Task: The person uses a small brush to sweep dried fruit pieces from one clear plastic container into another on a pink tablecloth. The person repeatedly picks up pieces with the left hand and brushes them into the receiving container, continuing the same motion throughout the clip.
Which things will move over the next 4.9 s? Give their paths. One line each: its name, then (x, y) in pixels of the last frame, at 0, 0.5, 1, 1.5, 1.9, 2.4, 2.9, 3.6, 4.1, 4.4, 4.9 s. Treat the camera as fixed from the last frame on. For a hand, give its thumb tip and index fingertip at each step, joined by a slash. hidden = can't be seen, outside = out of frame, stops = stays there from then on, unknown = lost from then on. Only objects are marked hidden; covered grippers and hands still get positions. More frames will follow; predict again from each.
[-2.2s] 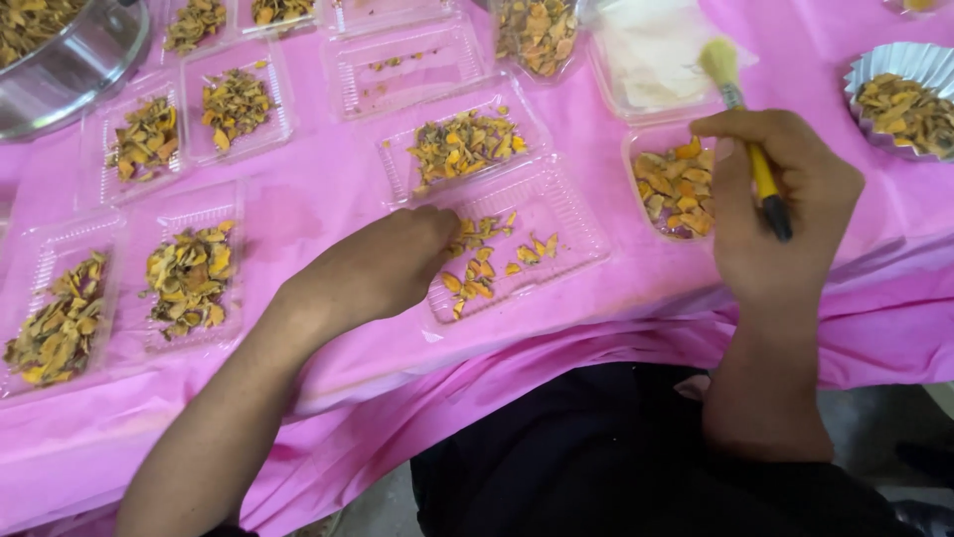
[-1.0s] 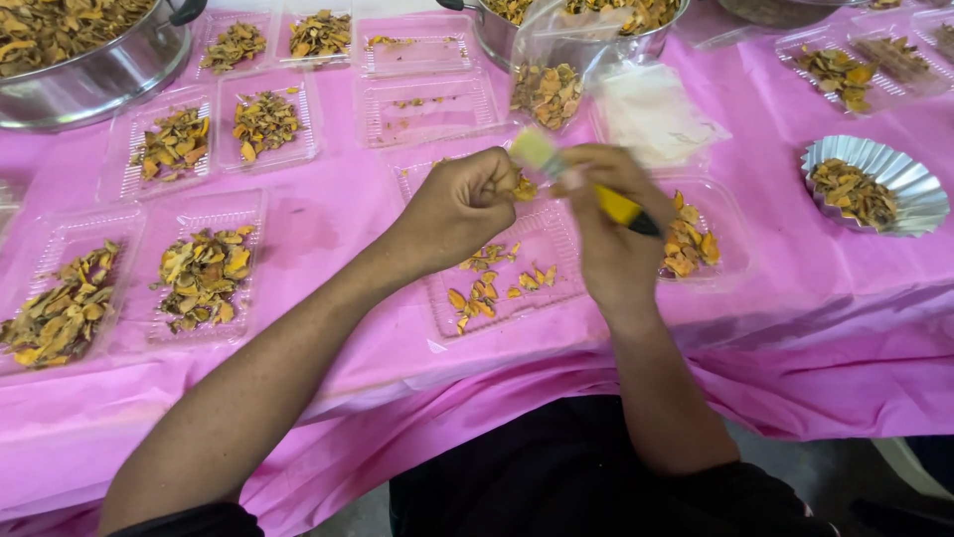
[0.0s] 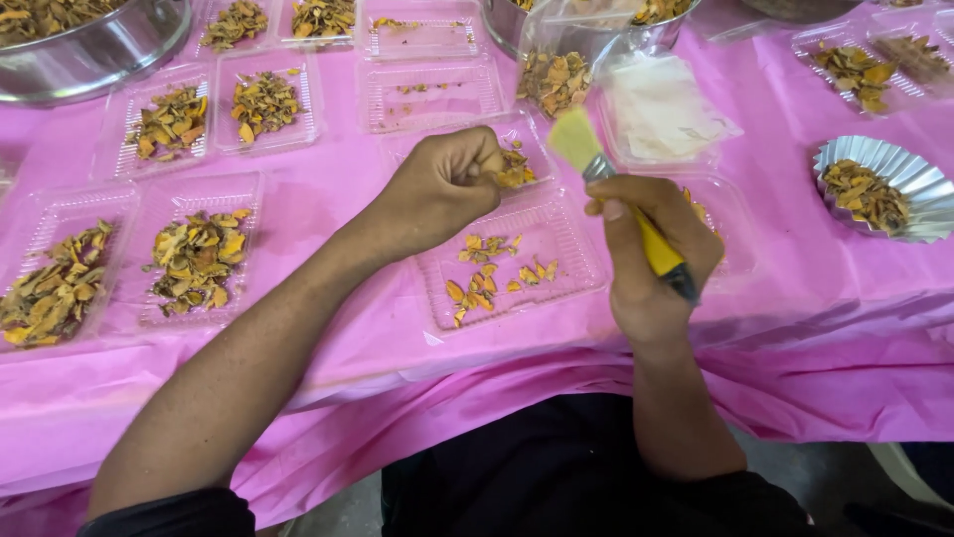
yellow-handled paintbrush: (623, 206) (583, 217) (650, 247) (631, 253) (627, 210) (725, 197) (595, 231) (599, 225) (635, 277) stops
dried orange fruit piece: (505, 178) (537, 203) (529, 188) (529, 187) hidden hidden hidden hidden hidden hidden hidden
dried orange fruit piece: hidden hidden hidden hidden hidden hidden (545, 225) (545, 217) (529, 196) (528, 192) (529, 203)
left hand: (492, 193)/(491, 193) (524, 210)/(522, 230) (518, 189)/(475, 208) (514, 191)/(507, 212) (523, 225)/(541, 230) (473, 248)/(445, 248) (528, 240)/(548, 238) (534, 225)/(543, 233) (514, 208)/(509, 219) stops
right hand: (609, 198)/(593, 189) (551, 211)/(552, 215) (644, 229)/(637, 205) (607, 228)/(587, 229) (589, 208)/(579, 206) (694, 190)/(677, 178) (564, 212)/(546, 236) (559, 212)/(551, 221) (618, 255)/(610, 220) (615, 245)/(599, 215) (603, 246)/(592, 237)

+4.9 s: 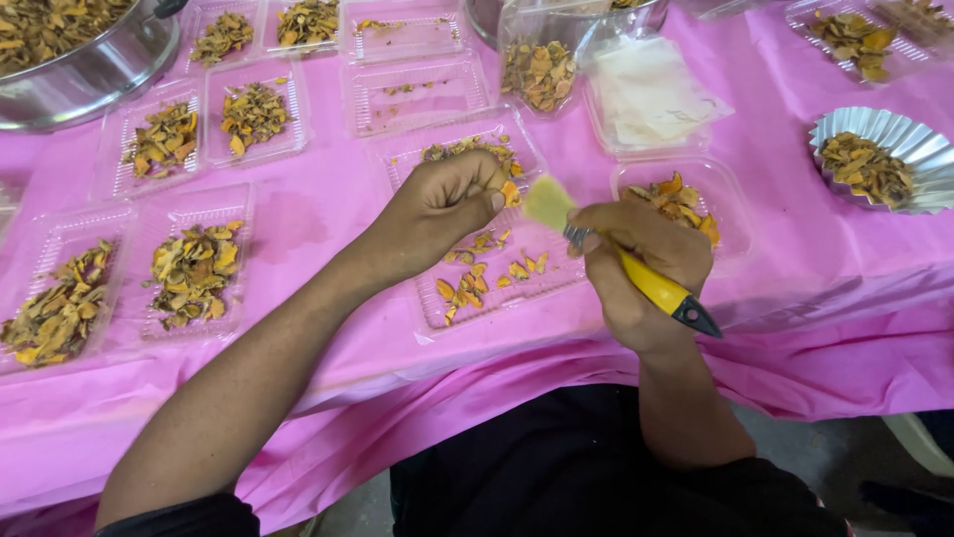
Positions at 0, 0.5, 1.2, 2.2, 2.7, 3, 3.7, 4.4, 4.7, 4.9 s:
yellow-handled paintbrush: (619, 257) (577, 227) (618, 242) (579, 230) (627, 243) (624, 272) (662, 201) (632, 192) (580, 210) (583, 209)
dried orange fruit piece: (510, 194) (522, 217) (515, 190) (531, 215) (523, 203) (517, 204) hidden hidden hidden hidden
left hand: (500, 197)/(497, 213) (520, 220)/(512, 238) (505, 194)/(489, 208) (523, 219)/(525, 225) (513, 204)/(512, 223) (515, 204)/(508, 225) (515, 262)/(507, 253) (439, 278)/(426, 286) (524, 219)/(508, 233) (520, 221)/(515, 235)
right hand: (584, 234)/(572, 225) (533, 225)/(533, 212) (604, 228)/(622, 185) (539, 217)/(539, 208) (617, 241)/(610, 204) (605, 277)/(601, 235) (619, 187)/(619, 192) (619, 194)/(590, 185) (543, 215)/(534, 215) (546, 213)/(540, 217)

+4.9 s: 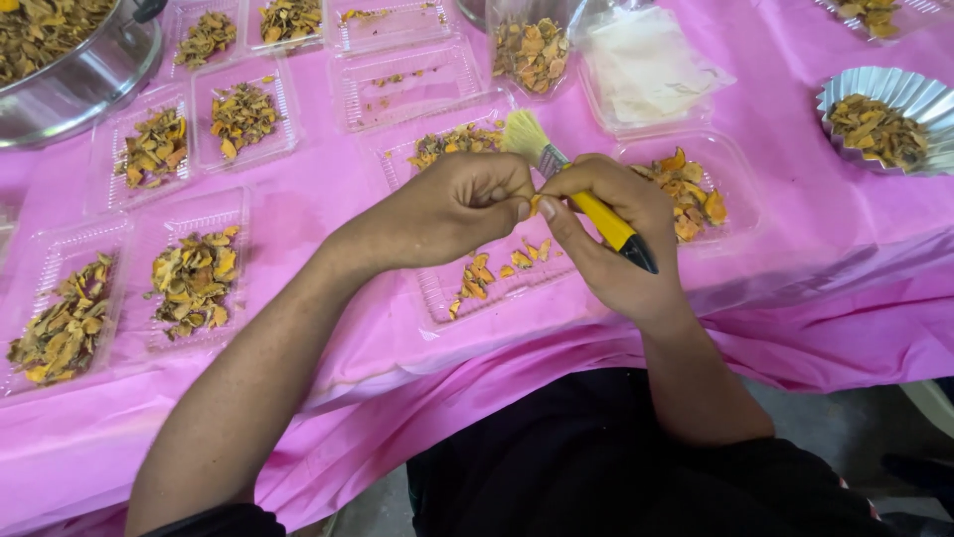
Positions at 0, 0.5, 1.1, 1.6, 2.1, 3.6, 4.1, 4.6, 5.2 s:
yellow-handled paintbrush: (581, 194) (568, 255) (580, 191) (560, 194) (614, 229) (634, 177) (572, 206) (596, 226) (597, 206)
dried orange fruit piece: (535, 201) (489, 169) (498, 187) (519, 196) (497, 178) hidden hidden hidden hidden
dried orange fruit piece: hidden hidden hidden hidden hidden hidden (517, 221) (489, 186) (492, 196)
left hand: (517, 211)/(513, 225) (484, 183)/(479, 191) (491, 196)/(493, 204) (508, 214)/(506, 228) (485, 204)/(459, 209) (514, 265)/(490, 281) (500, 228)/(498, 246) (477, 196)/(477, 209) (476, 204)/(481, 213)
right hand: (543, 200)/(538, 205) (547, 247)/(531, 238) (557, 208)/(531, 189) (519, 201)/(515, 190) (622, 230)/(606, 190) (596, 188)/(588, 191) (536, 227)/(526, 215) (588, 218)/(571, 190) (584, 208)/(555, 200)

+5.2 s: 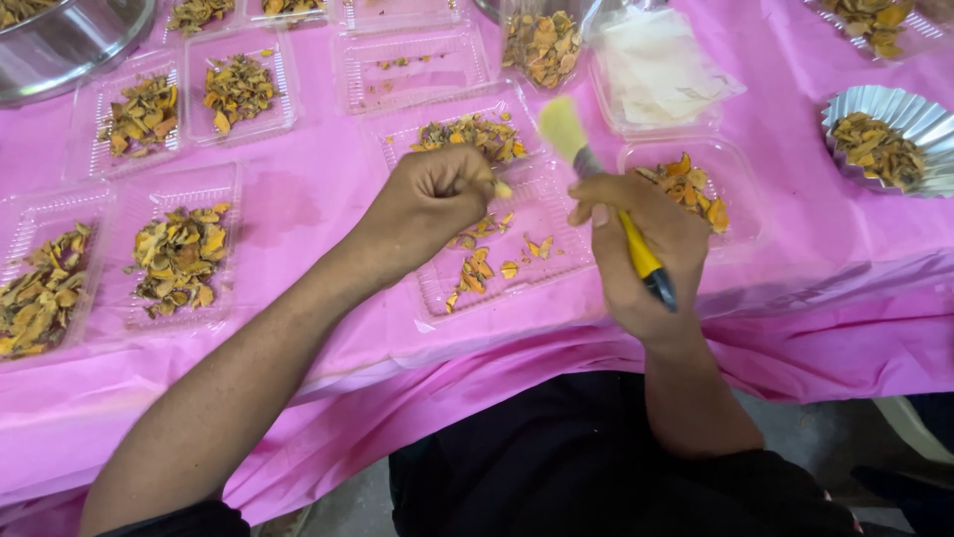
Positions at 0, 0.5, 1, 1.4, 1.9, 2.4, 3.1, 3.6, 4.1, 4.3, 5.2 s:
yellow-handled paintbrush: (613, 206) (557, 206) (570, 205) (636, 213) (632, 219) (568, 199) (743, 324) (610, 365) (839, 148) (777, 138) (504, 230)
dried orange fruit piece: (502, 189) (516, 211) (525, 210) (506, 183) (492, 172) (502, 395) (552, 396) (586, 396) hidden hidden hidden
left hand: (485, 197)/(490, 206) (512, 210)/(510, 228) (507, 219)/(517, 227) (495, 193)/(494, 201) (484, 187)/(487, 189) (480, 223)/(495, 213) (511, 406)/(514, 401) (576, 374)/(585, 354) (488, 263)/(503, 247) (458, 254)/(467, 245) (458, 270)/(469, 269)
right hand: (599, 208)/(570, 198) (514, 231)/(523, 205) (527, 213)/(539, 202) (655, 207)/(630, 180) (613, 212)/(592, 193) (533, 199)/(517, 204) (700, 346)/(685, 336) (568, 413)/(572, 373) (761, 177)/(776, 178) (718, 159)/(712, 146) (502, 283)/(490, 278)

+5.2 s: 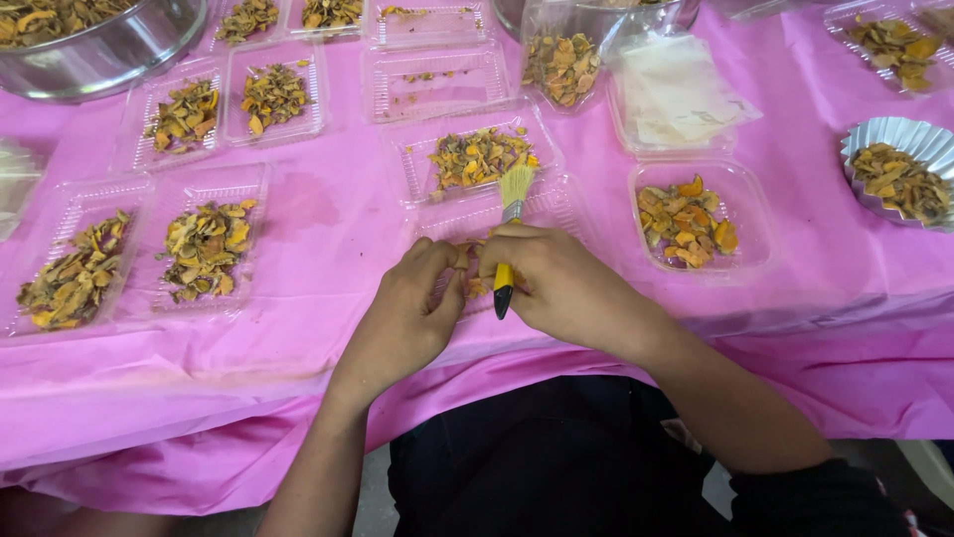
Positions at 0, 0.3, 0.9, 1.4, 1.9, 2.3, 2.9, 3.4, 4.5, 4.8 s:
yellow-handled paintbrush: (507, 242) (506, 242) (532, 314) (545, 328) (529, 290) (520, 298) (514, 293) (565, 316) (730, 183) (623, 219)
dried orange fruit piece: hidden (465, 267) (440, 256) (448, 259) (481, 295) (475, 293) (470, 294) (448, 277) hidden hidden
left hand: (460, 277)/(470, 277) (465, 291)/(474, 286) (432, 255)/(441, 267) (436, 263)/(447, 274) (461, 296)/(475, 302) (462, 284)/(479, 295) (457, 289)/(469, 305) (434, 279)/(437, 296) (475, 258)/(476, 254) (480, 257)/(469, 270)
right hand: (501, 293)/(489, 287) (478, 280)/(482, 279) (541, 338)/(522, 293) (540, 347)/(518, 316) (509, 296)/(490, 281) (492, 307)/(484, 308) (494, 307)/(484, 305) (555, 328)/(524, 304) (713, 181)/(690, 181) (611, 232)/(590, 222)

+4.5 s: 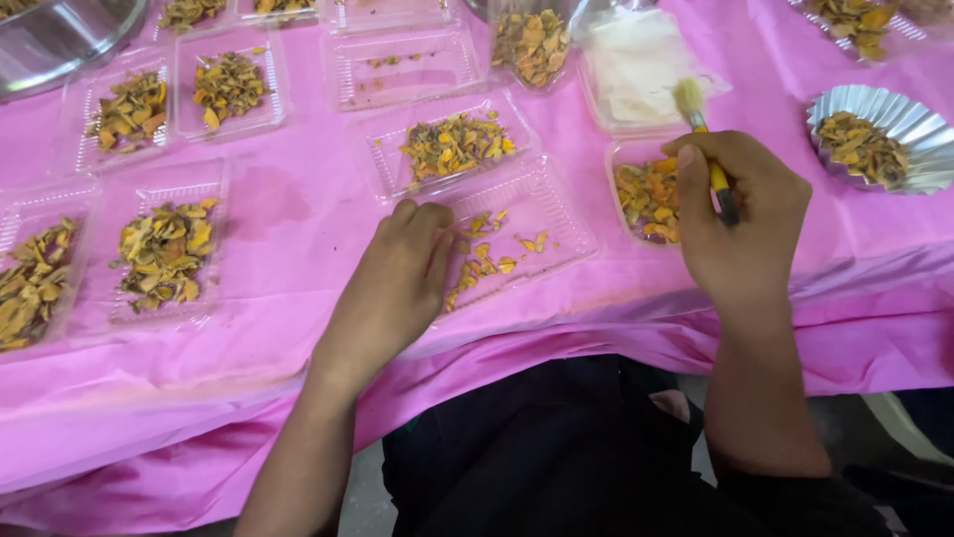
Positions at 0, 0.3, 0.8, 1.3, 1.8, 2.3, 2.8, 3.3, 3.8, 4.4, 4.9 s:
yellow-handled paintbrush: (707, 152) (602, 195) (551, 211) (546, 280) (598, 221) (573, 225) (536, 203) (515, 204) (572, 230) (565, 296) (510, 235)
dried orange fruit piece: hidden hidden hidden hidden hidden hidden (488, 229) (480, 250) (446, 248) (438, 244) (461, 248)
left hand: (454, 245)/(455, 241) (459, 244)/(448, 258) (447, 239)/(452, 234) (425, 239)/(429, 255) (435, 254)/(441, 260) (457, 260)/(454, 249) (481, 241)/(478, 257) (468, 254)/(479, 265) (439, 252)/(444, 261) (431, 251)/(436, 259) (443, 247)/(456, 256)
right hand: (690, 151)/(667, 153) (591, 209)/(569, 201) (576, 247)/(539, 243) (549, 289)/(529, 261) (582, 231)/(556, 218) (566, 244)/(539, 240) (508, 226)/(501, 220) (490, 235)/(481, 236) (562, 240)/(547, 201) (547, 280)/(526, 276) (478, 256)/(466, 247)

